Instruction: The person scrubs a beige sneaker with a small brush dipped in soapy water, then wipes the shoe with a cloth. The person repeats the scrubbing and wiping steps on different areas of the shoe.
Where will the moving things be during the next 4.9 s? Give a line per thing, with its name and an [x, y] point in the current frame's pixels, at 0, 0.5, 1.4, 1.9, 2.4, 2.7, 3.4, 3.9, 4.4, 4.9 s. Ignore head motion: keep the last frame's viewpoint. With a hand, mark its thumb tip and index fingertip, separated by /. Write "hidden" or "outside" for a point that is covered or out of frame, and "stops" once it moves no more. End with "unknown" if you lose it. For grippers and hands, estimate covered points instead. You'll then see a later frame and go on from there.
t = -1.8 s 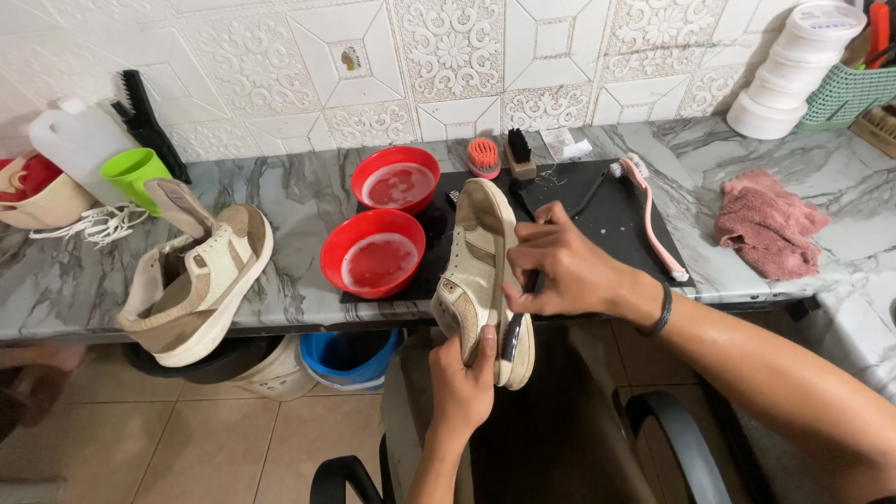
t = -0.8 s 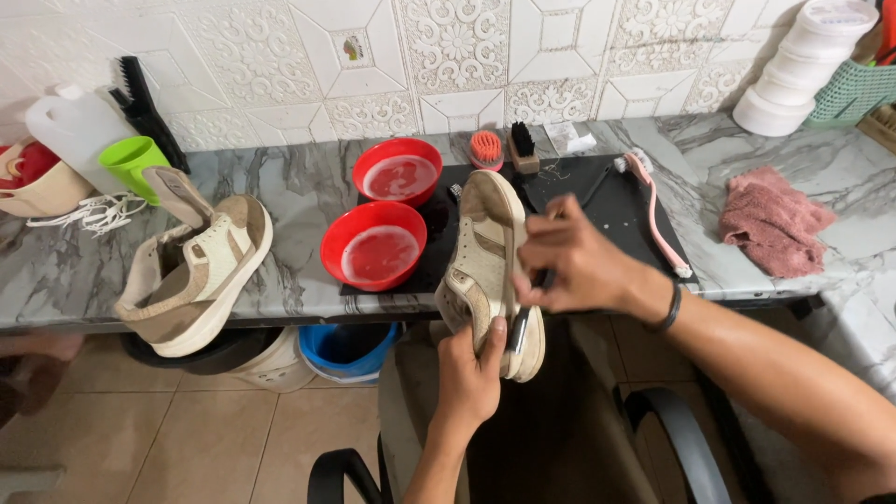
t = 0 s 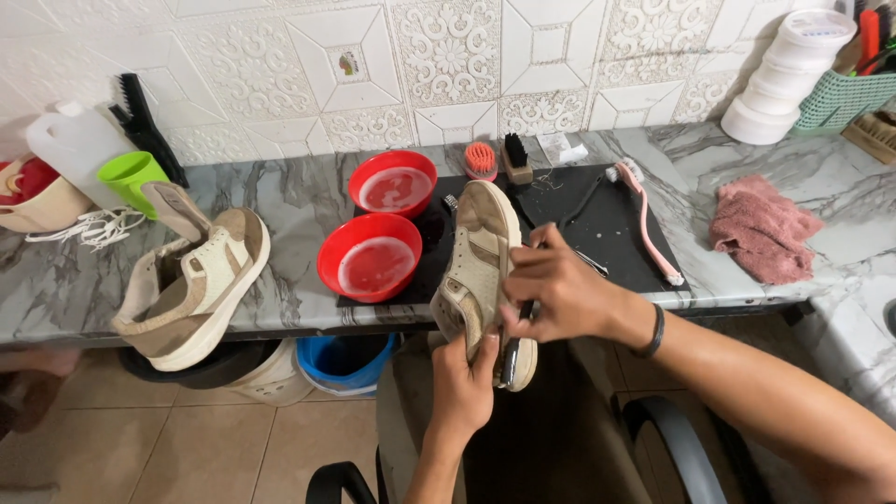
beige sneaker: [482, 280] [485, 283] [486, 285] [486, 281] [489, 282] [490, 282] [493, 283] [499, 291] [495, 297] [488, 283]
small black brush: [517, 337] [530, 288] [538, 285] [521, 334] [533, 339] [541, 326] [534, 222] [417, 194] [400, 248] [503, 219]
left hand: [494, 334]/[501, 338] [491, 330]/[500, 321] [496, 332]/[504, 336] [501, 332]/[501, 355] [496, 333]/[500, 348] [506, 335]/[508, 348] [510, 331]/[505, 359] [515, 326]/[511, 351] [513, 323]/[504, 344] [499, 326]/[493, 361]
right hand: [499, 304]/[529, 310] [527, 257]/[549, 267] [530, 257]/[556, 264] [505, 307]/[529, 312] [519, 309]/[545, 319] [531, 301]/[554, 311] [537, 185]/[566, 199] [433, 191]/[423, 183] [429, 233]/[404, 224] [551, 212]/[530, 211]

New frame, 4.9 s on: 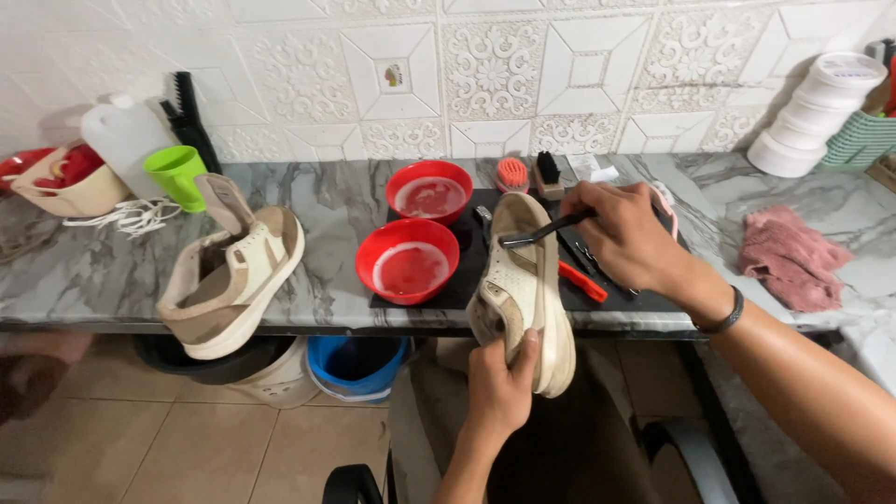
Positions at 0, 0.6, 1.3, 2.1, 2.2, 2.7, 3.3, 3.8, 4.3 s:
small black brush: [543, 230] [578, 321] [571, 317] [571, 290] [569, 334] [579, 302] [603, 286] [590, 287] [576, 301]
left hand: [534, 334]/[524, 370] [531, 335]/[536, 341] [532, 332]/[539, 345] [530, 330]/[534, 347] [536, 332]/[541, 346] [529, 332]/[532, 348] [525, 331]/[532, 340] [516, 330]/[524, 338] [518, 328]/[527, 341]
right hand: [592, 225]/[571, 223] [562, 297]/[603, 303] [559, 291]/[593, 303] [564, 267]/[593, 282] [553, 306]/[590, 317] [574, 276]/[604, 288] [601, 266]/[629, 281] [582, 274]/[606, 290] [578, 272]/[600, 291]

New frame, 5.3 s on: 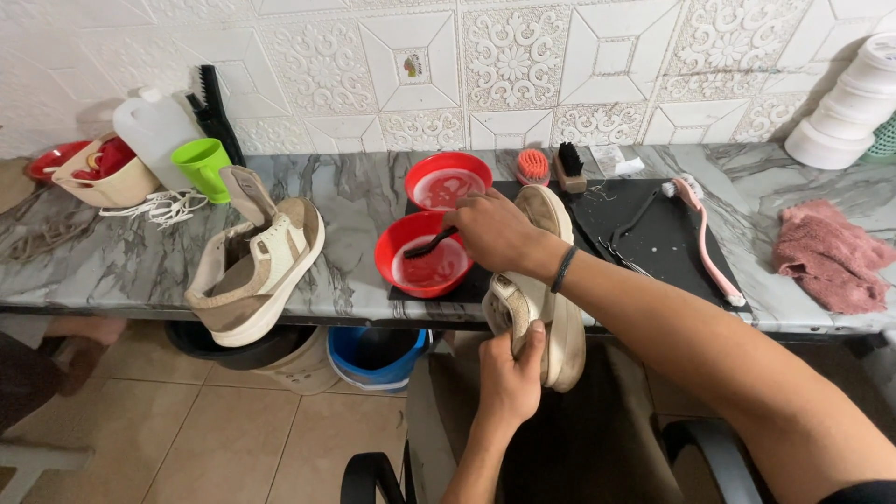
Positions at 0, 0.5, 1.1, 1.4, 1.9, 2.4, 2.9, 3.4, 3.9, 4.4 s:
beige sneaker: [540, 301] [535, 291] stops
small black brush: [433, 242] [526, 230] [597, 293] [601, 298] [585, 332] [612, 282] [607, 288] [594, 311] [613, 309] [626, 279]
left hand: [540, 324]/[525, 364] [535, 325]/[538, 345] [537, 325]/[544, 340] [533, 325]/[541, 325] [525, 325]/[535, 337] [531, 325]/[537, 320] [529, 324]/[538, 326] [529, 323]/[539, 329] [529, 324]/[522, 365] [528, 322]/[539, 339]
right hand: [466, 231]/[443, 231] [556, 218]/[549, 221] [585, 266]/[623, 275] [590, 273]/[627, 285] [576, 303]/[612, 314] [611, 255]/[641, 276] [598, 267]/[622, 285] [592, 283]/[621, 303] [611, 280]/[641, 303] [610, 265]/[642, 284]

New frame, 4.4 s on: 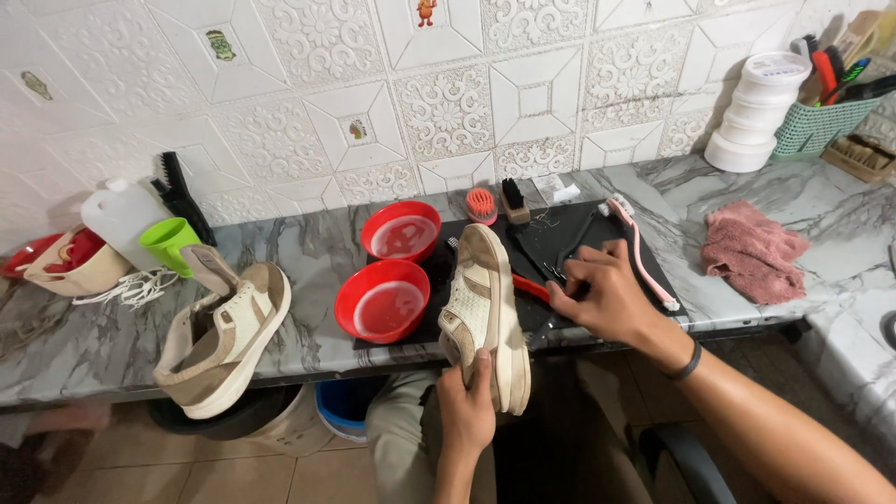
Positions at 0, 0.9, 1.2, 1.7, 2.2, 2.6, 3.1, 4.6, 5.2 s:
small black brush: [566, 298] [544, 335] [542, 330] [522, 256] [424, 243] [411, 288] [516, 284] [536, 324] [537, 325]
left hand: [483, 352]/[500, 366] [487, 350]/[503, 363] [491, 350]/[502, 377] [494, 348]/[507, 357] [499, 345]/[495, 389] [499, 344]/[499, 382] [493, 349]/[504, 363] [506, 346]/[511, 375] [498, 333]/[500, 385]
right hand: [550, 287]/[580, 301] [532, 306]/[563, 315] [532, 301]/[558, 308] [512, 229]/[548, 234] [438, 235]/[428, 231] [437, 270]/[417, 275] [541, 266]/[537, 264] [529, 289]/[558, 301] [526, 296]/[558, 302]

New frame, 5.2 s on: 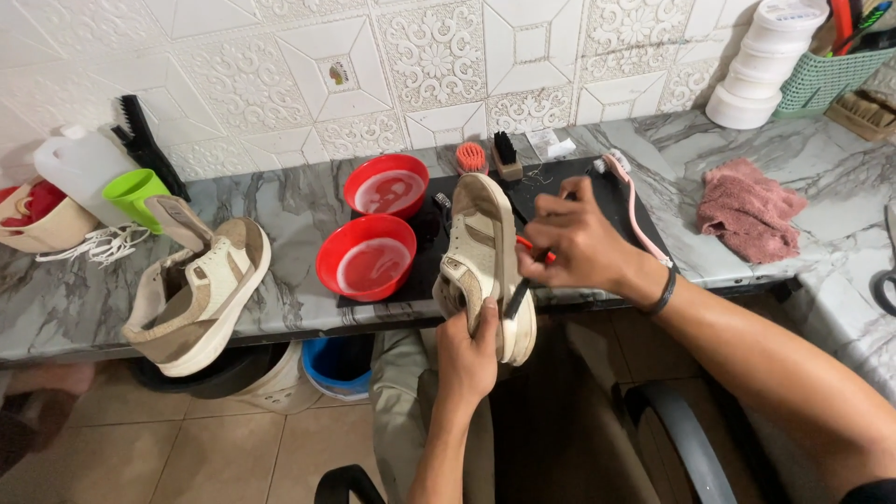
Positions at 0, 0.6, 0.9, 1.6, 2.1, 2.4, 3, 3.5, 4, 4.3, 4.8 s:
small black brush: [526, 281] [531, 279] [526, 285] [543, 288] [550, 301] [550, 295] [546, 293] [542, 327] [562, 299] [614, 272] [617, 319]
left hand: [486, 290]/[487, 342] [492, 296]/[485, 347] [491, 293]/[484, 343] [495, 288]/[496, 345] [499, 283]/[498, 341] [494, 289]/[495, 344] [500, 289]/[497, 343] [507, 303]/[503, 341] [503, 299]/[510, 298] [491, 301]/[496, 336] [481, 305]/[490, 338]
right hand: [515, 252]/[549, 258] [520, 248]/[554, 254] [518, 258]/[548, 263] [533, 255]/[569, 261] [542, 268]/[573, 274] [543, 265]/[572, 272] [540, 263]/[570, 269] [534, 295]/[558, 303] [560, 266]/[589, 278] [628, 245]/[647, 268] [632, 317]/[633, 335]

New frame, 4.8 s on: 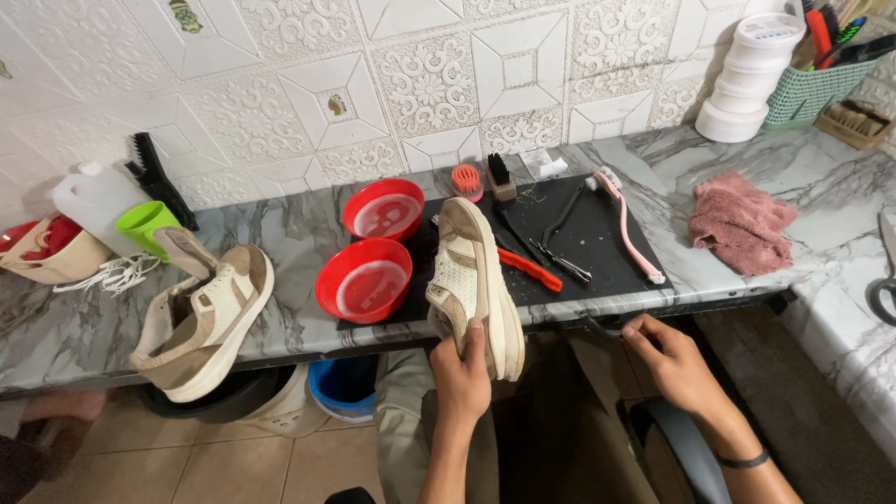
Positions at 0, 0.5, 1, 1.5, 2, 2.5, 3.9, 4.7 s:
small black brush: [613, 332] [550, 353] [587, 331] [587, 321] [560, 315] [562, 290] [555, 265] [410, 203]
right hand: [628, 329]/[630, 348] [545, 347]/[558, 353] [575, 327]/[593, 329] [587, 322]/[606, 331] [548, 311]/[571, 312] [550, 291]/[570, 290] [541, 274]/[566, 269] [445, 196]/[431, 189]

